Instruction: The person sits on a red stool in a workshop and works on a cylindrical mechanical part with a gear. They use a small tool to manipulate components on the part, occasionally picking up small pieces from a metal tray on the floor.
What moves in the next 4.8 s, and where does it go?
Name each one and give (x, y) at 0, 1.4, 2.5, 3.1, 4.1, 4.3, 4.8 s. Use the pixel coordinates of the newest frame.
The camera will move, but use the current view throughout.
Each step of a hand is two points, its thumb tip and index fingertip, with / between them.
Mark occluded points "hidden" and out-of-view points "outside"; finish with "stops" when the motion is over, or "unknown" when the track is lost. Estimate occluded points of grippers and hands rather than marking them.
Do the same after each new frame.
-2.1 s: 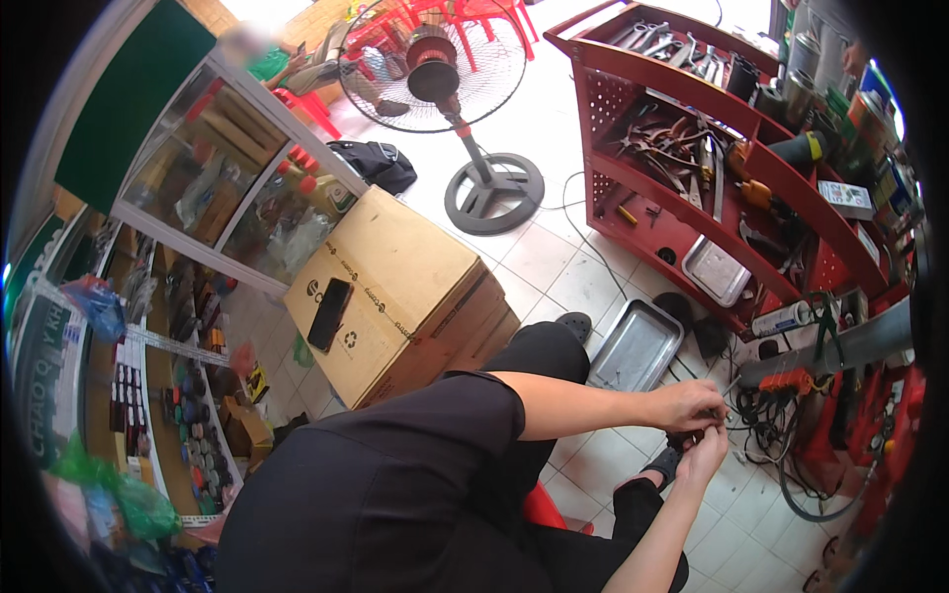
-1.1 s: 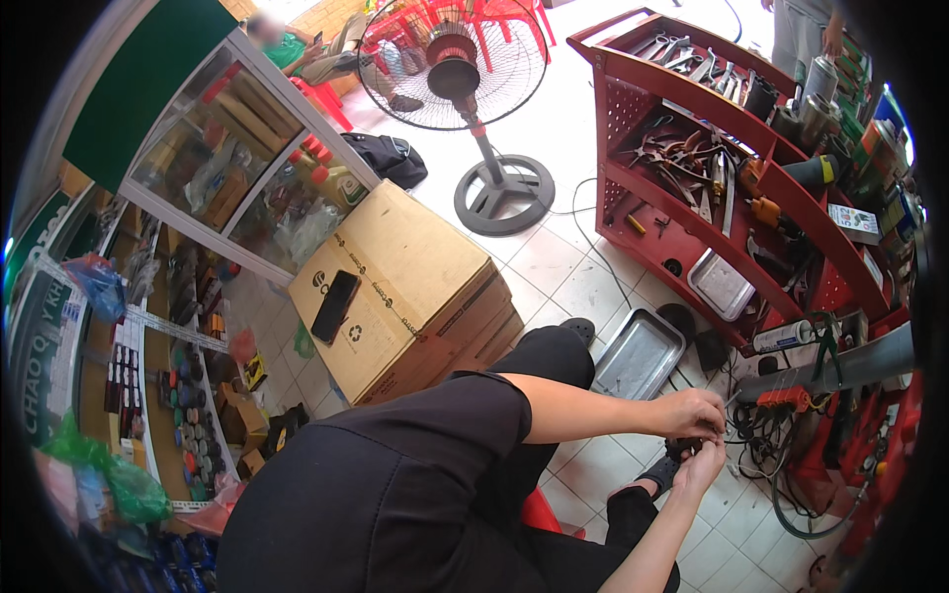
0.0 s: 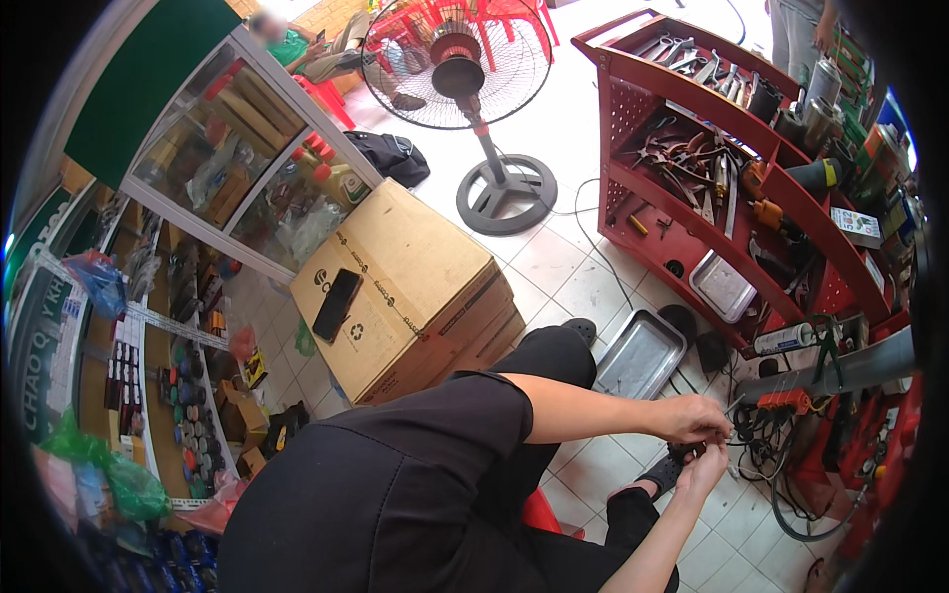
cylindrical metal part with gear and bolts: (688, 448) (687, 450) (698, 435) (701, 435) (666, 444) (663, 439) (674, 440)
left hand: (711, 437)/(725, 435) (710, 441)/(721, 438) (709, 435)/(725, 419) (711, 432)/(718, 424) (677, 435)/(674, 441) stops
right hand: (711, 431)/(714, 422) (710, 435)/(713, 423) (706, 429)/(703, 422) (702, 423)/(702, 414) (676, 440)/(680, 434) (674, 437)/(675, 432) (682, 440)/(676, 441)

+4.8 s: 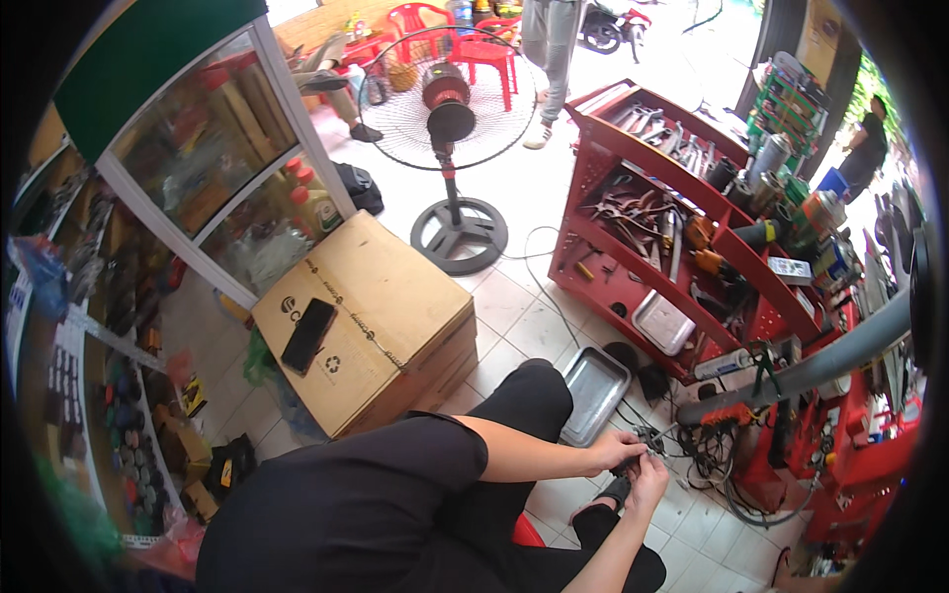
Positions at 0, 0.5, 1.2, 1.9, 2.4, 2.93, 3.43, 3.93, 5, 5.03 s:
left hand: (645, 446)/(643, 450) (648, 445)/(639, 456) (644, 443)/(634, 455) (634, 440)/(630, 448) stops

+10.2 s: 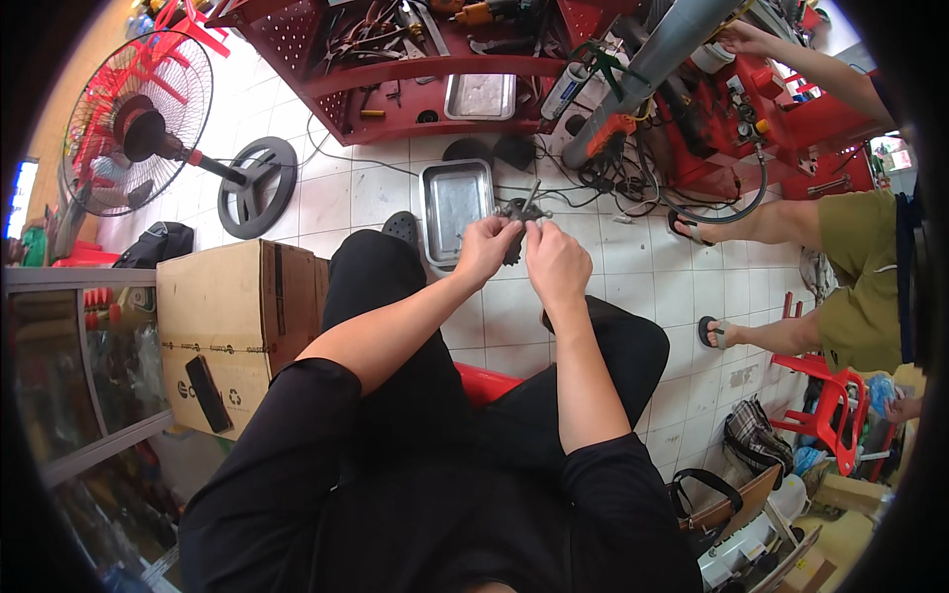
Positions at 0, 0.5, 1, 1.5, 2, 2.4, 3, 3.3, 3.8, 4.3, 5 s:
cylindrical metal part with gear and bolts: (519, 221) (525, 216) (527, 205) stops

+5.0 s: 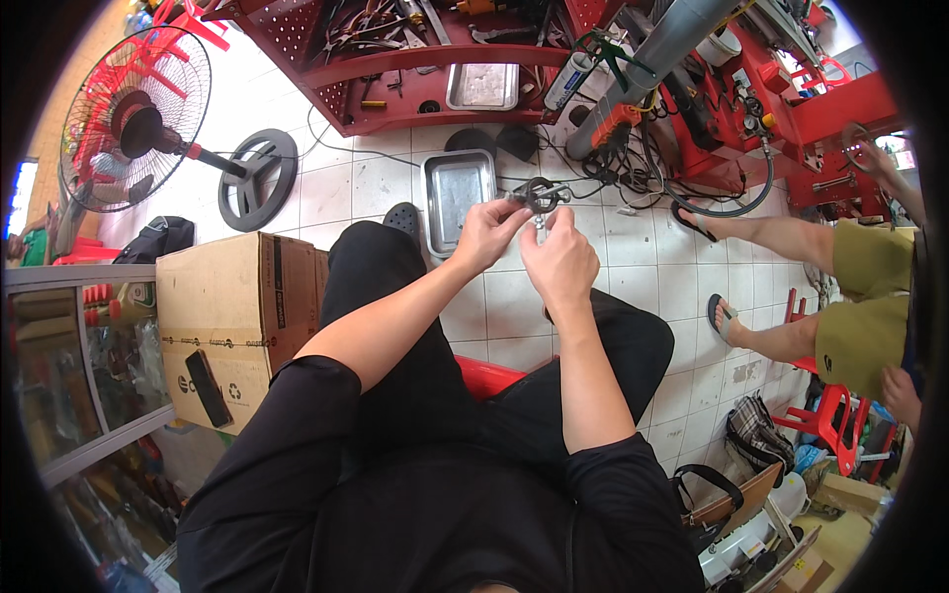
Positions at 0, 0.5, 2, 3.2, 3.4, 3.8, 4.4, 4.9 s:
right hand: (540, 222)/(554, 235) (536, 225)/(550, 236) (537, 224)/(553, 230) (536, 221)/(544, 233) (538, 218)/(535, 231) (544, 214)/(533, 229) (539, 218)/(528, 232) (535, 213)/(537, 228)

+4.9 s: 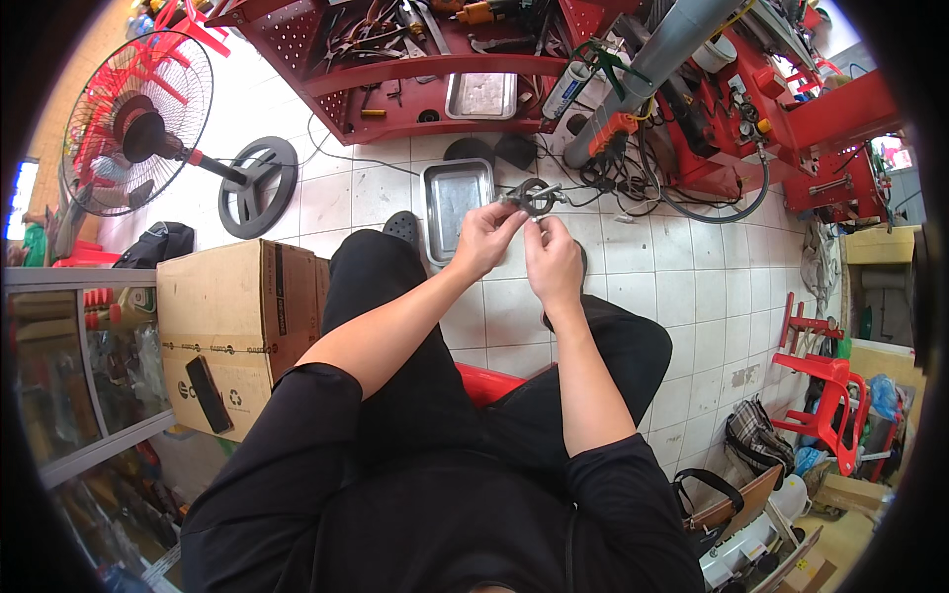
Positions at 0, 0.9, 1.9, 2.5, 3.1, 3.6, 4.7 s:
cylindrical metal part with gear and bolts: (532, 200) (522, 198) (574, 215) (573, 216) (571, 214) (554, 208) (538, 209)
left hand: (524, 216)/(526, 215) (506, 198)/(514, 209) (539, 231)/(538, 218) (543, 243)/(539, 209) (545, 240)/(536, 203) (534, 223)/(526, 213) (516, 207)/(513, 209)
right hand: (534, 222)/(536, 236) (525, 223)/(514, 239) (547, 222)/(565, 207) (547, 223)/(568, 206) (546, 221)/(563, 206) (535, 220)/(557, 211) (529, 235)/(555, 224)

